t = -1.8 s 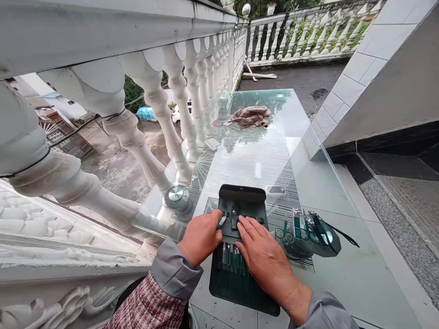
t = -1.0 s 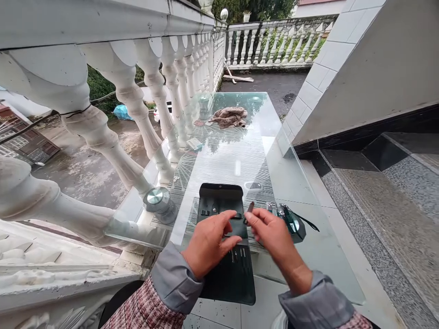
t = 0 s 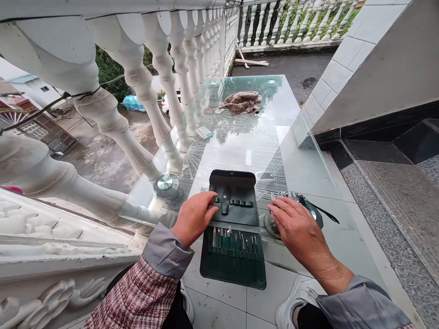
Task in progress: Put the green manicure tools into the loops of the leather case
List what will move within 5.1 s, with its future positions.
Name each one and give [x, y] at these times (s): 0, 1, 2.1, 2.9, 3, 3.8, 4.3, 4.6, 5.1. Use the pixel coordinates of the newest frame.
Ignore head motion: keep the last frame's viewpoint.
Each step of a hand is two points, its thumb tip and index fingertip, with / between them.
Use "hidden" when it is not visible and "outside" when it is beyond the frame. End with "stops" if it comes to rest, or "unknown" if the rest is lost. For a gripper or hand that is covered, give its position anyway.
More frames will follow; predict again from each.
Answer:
small green-handled scissors: [269, 202] [271, 189] stops
left hand: [214, 208]/[218, 198] [214, 208]/[216, 201] [219, 212]/[218, 195] [220, 211]/[219, 195] [219, 212]/[219, 196] [214, 213]/[220, 203] [247, 314]/[243, 293] outside/[267, 310] outside
right hand: [274, 215]/[266, 207] [267, 221]/[264, 208] [292, 195]/[291, 181] [299, 213]/[304, 198] [298, 214]/[304, 199] [263, 237]/[259, 242] [259, 242]/[261, 250] [253, 237]/[261, 248] [251, 236]/[259, 246]

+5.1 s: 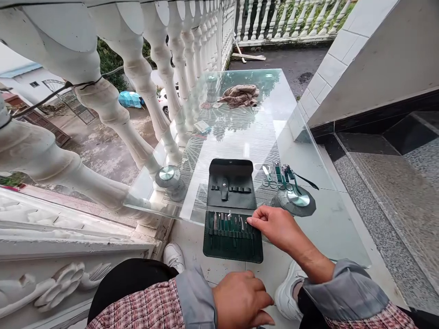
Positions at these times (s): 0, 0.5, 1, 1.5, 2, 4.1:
slim green manicure tool: [247, 228] [249, 222] [249, 220] [281, 208] [299, 226] [299, 226]
left hand: [273, 323]/[268, 304] [247, 247]/[255, 261] [245, 246]/[253, 261] [246, 247]/[254, 264] [249, 246]/[254, 259] unknown
right hand: [249, 218]/[257, 227] [249, 213]/[255, 221] [248, 210]/[255, 219] [278, 191]/[288, 201] [290, 202]/[294, 206] [286, 200]/[285, 203]

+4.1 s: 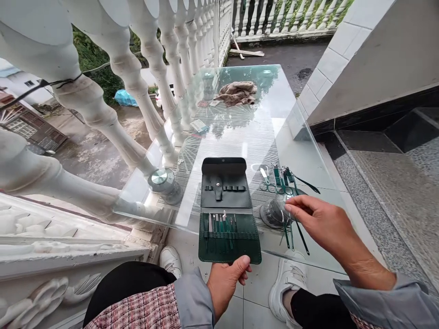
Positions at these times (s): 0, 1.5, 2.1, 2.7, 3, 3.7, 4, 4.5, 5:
slim green manicure tool: hidden [250, 203] [281, 229] hidden hidden hidden hidden hidden hidden
slim green manicure tool: hidden hidden [224, 223] [225, 225] [225, 224] [273, 229] [275, 230] hidden hidden
right hand: [285, 207]/[285, 210] [248, 188]/[252, 186] [279, 209]/[282, 211] [225, 214]/[224, 207] [222, 213]/[222, 202] [270, 210]/[272, 204] [272, 207]/[272, 203] [222, 212]/[222, 208] [213, 217]/[212, 210]

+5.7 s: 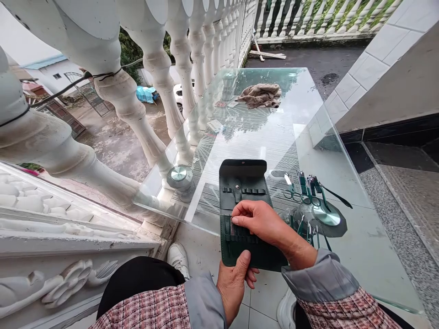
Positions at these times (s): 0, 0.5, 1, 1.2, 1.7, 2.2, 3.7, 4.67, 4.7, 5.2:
dark green leather case: [248, 212] [247, 211] [248, 211] [247, 211] [250, 209] [250, 211] [258, 219] [248, 208] stops
silver and green tweezers: [231, 228] [231, 228] [231, 228] [231, 228] [231, 228] [231, 228] [250, 207] [283, 227] stops
bunch of slim green manicure tools: [237, 229] [237, 227] [246, 217] [282, 210] [299, 231] hidden hidden hidden hidden hidden
left hand: [248, 249]/[250, 263] [248, 249]/[251, 265] [248, 248]/[252, 266] [249, 249]/[253, 268] [256, 248]/[257, 265] [238, 245]/[246, 257] [256, 256]/[257, 267] [249, 247]/[249, 267] [250, 248]/[250, 267] [291, 282]/[281, 281]
right hand: [234, 220]/[234, 221] [236, 215]/[237, 217] [249, 198]/[252, 200] [287, 191]/[291, 193] [302, 213]/[304, 218] [259, 217]/[255, 217] [254, 188]/[261, 189] [293, 208]/[288, 210] [294, 209]/[288, 210] [318, 213]/[302, 207]

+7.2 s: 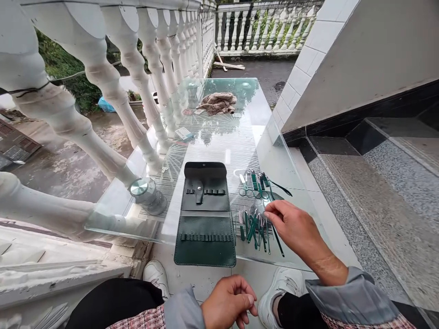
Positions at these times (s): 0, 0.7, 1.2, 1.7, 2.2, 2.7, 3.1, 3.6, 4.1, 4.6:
silver and green tweezers: [241, 226] [241, 226] [244, 237] [244, 250] [244, 251] [251, 257] [243, 230] [223, 222] [223, 224] [224, 227]
left hand: [259, 303]/[254, 302] [251, 297]/[247, 299] [253, 282]/[250, 276] [251, 268]/[249, 273] [250, 268]/[248, 274] [255, 282]/[251, 287] [246, 275]/[249, 285] [222, 256]/[231, 274] [222, 257]/[231, 276] [220, 257]/[229, 278]
right hand: [268, 213]/[268, 217] [241, 222]/[246, 225] [246, 237]/[243, 231] [247, 246]/[242, 235] [247, 248]/[242, 237] [253, 239]/[252, 233] [244, 212]/[247, 210] [220, 205]/[222, 204] [218, 209]/[220, 209] [221, 211]/[223, 212]

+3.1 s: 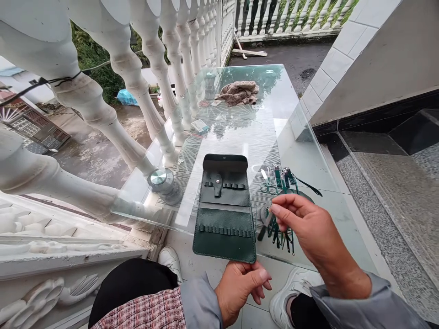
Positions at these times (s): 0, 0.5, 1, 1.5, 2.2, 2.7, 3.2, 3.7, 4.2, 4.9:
silver and green tweezers: [265, 226] [241, 216] [241, 217] [243, 221] [242, 230] stops
left hand: [267, 271]/[268, 280] [241, 249]/[248, 267] [242, 250]/[248, 269] [239, 250]/[246, 271] [241, 250]/[248, 270] [245, 254]/[248, 263] [246, 255]/[249, 262] [246, 255]/[248, 264] [246, 253]/[252, 273] [248, 254]/[249, 262]
right hand: [269, 207]/[270, 205] [241, 198]/[242, 198] [238, 202]/[239, 202] [241, 205]/[243, 206] [241, 213]/[243, 220] [272, 191]/[273, 196] [279, 200]/[278, 210] [283, 197]/[283, 206] [289, 208]/[291, 212] [273, 220]/[268, 228]

